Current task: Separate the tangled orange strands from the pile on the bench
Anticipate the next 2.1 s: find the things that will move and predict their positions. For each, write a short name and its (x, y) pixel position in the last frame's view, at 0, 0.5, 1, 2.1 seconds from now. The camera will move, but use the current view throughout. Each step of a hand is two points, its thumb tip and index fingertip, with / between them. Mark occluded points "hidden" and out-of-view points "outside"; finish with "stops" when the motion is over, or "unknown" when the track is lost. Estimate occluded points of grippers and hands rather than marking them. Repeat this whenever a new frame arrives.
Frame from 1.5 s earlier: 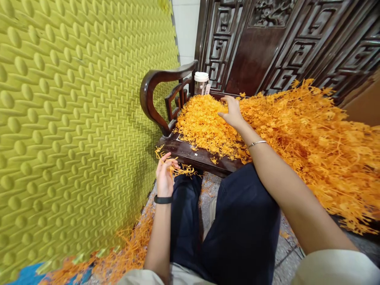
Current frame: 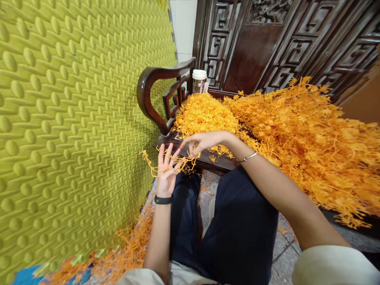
branched orange plastic strand: (169, 165) (166, 162) (203, 144) hidden
left hand: (178, 168)/(165, 145) (177, 167)/(164, 145) (155, 164)/(154, 153) (164, 162)/(164, 153)
right hand: (192, 158)/(180, 152) (186, 141)/(191, 141) (193, 123)/(200, 130) (204, 133)/(203, 128)

